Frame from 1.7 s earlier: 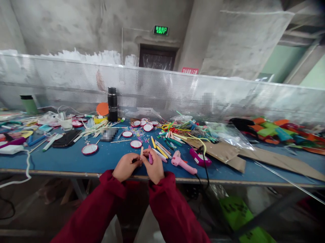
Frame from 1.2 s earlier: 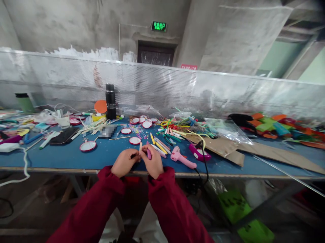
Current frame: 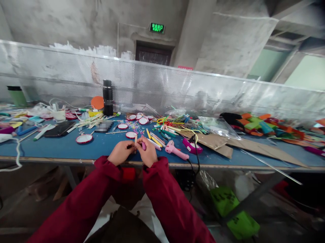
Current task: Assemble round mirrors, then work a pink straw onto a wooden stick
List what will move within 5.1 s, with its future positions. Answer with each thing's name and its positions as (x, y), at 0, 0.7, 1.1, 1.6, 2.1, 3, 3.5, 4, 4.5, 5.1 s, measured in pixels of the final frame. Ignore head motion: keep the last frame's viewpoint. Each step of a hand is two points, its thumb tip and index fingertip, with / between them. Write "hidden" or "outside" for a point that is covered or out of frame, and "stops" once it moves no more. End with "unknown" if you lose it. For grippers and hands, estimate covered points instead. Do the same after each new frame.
left hand: (137, 147)/(136, 151) (136, 147)/(136, 151) (136, 148)/(137, 148) (137, 146)/(134, 151) (136, 142)/(132, 146) (136, 146)/(135, 148) stops
right hand: (136, 144)/(136, 144) (136, 144)/(136, 144) (136, 144)/(136, 143) (141, 139)/(141, 141) (143, 138)/(142, 136) (143, 139)/(142, 137) (142, 140)/(141, 138) (142, 142)/(141, 143) (141, 142)/(139, 145) (141, 142)/(140, 145)

